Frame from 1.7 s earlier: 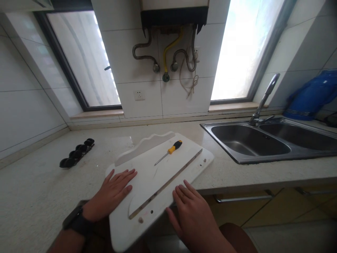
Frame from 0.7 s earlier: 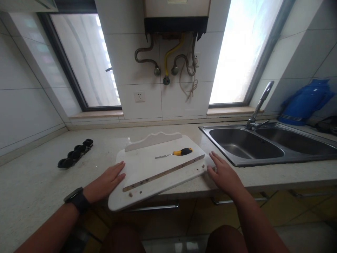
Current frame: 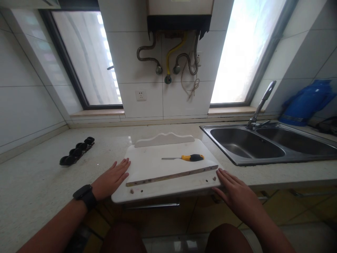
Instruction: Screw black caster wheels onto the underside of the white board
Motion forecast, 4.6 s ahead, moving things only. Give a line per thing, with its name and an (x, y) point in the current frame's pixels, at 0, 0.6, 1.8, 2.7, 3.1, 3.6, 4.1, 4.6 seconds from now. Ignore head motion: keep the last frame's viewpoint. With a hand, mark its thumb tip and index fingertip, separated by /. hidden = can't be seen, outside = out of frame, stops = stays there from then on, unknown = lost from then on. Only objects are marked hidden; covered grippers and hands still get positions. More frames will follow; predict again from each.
white board: (166, 167) (163, 162) (163, 160) stops
white wavy-edged rail: (171, 171) (165, 166) (165, 165) (165, 167) stops
left hand: (128, 174)/(131, 162) (122, 168)/(124, 162) (120, 167)/(124, 163) (123, 169)/(127, 169) (123, 171)/(125, 171) stops
right hand: (214, 188)/(217, 172) (205, 180)/(207, 167) (209, 176)/(208, 168) (205, 166)/(202, 164) (205, 167)/(202, 166) stops

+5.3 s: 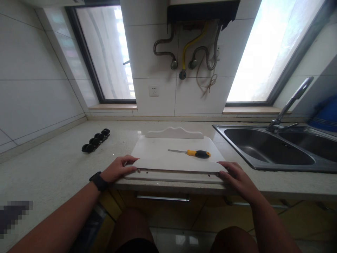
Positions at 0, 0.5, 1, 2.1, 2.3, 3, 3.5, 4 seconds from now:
white wavy-edged rail: (177, 164) (177, 164) (178, 165) (179, 169) stops
left hand: (136, 168)/(140, 160) (136, 169)/(139, 159) (136, 168)/(138, 159) (136, 171)/(138, 165) (137, 172)/(137, 166) (137, 172)/(137, 167) (153, 171)/(158, 164) (151, 172)/(158, 165)
right hand: (221, 171)/(217, 164) (222, 171)/(219, 163) (222, 171)/(218, 164) (224, 177)/(222, 168) (223, 178)/(222, 169) (223, 178)/(222, 172) (207, 173)/(203, 169) (208, 173)/(203, 170)

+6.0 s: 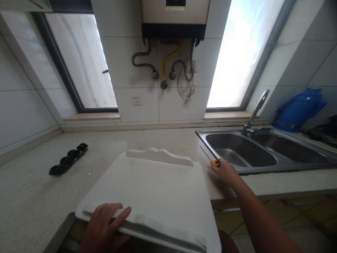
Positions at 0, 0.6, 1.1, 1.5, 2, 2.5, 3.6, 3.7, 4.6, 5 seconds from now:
white board: (154, 195) (151, 196) (151, 196) (149, 207) (155, 208) (168, 176) (153, 165) stops
white wavy-edged rail: (145, 230) (142, 229) (143, 229) (110, 229) (134, 204) (156, 147) hidden hidden hidden hidden
yellow and black screwdriver: (214, 163) (209, 164) (210, 171) stops
left hand: (122, 220)/(128, 211) (121, 221)/(125, 211) (127, 221)/(130, 214) (100, 224)/(102, 193) (104, 196)/(106, 154) (121, 165)/(129, 125) (149, 128)/(145, 135) (149, 130)/(145, 138) (140, 134)/(141, 137) (102, 147)/(101, 142)
right hand: (213, 166)/(214, 165) (205, 160)/(207, 157) (182, 165)/(180, 159) (192, 188)/(184, 173) (200, 225)/(192, 186) (198, 205)/(195, 191) (199, 154)/(198, 160) (196, 149)/(194, 158) (194, 152)/(193, 160) (196, 154)/(196, 161)

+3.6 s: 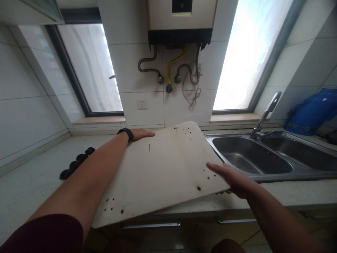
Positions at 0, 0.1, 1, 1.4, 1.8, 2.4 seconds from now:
white board: (161, 172) (161, 172) (157, 172) (158, 171) (158, 170) (163, 162)
left hand: (156, 134)/(152, 141) (155, 136)/(152, 143) (147, 140)/(147, 142) (110, 153)/(109, 148) (107, 181)/(106, 175) (118, 165)/(120, 163)
right hand: (209, 162)/(207, 168) (206, 157)/(204, 166) (203, 159)/(202, 167) (205, 161)/(204, 168) (203, 156)/(202, 152) (208, 157)/(207, 155)

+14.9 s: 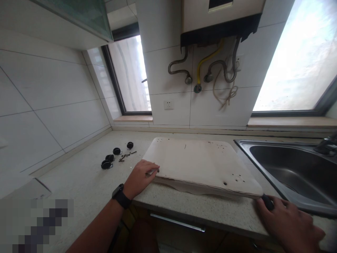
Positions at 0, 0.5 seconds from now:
left hand: (156, 171)/(161, 168) (138, 165)/(142, 161)

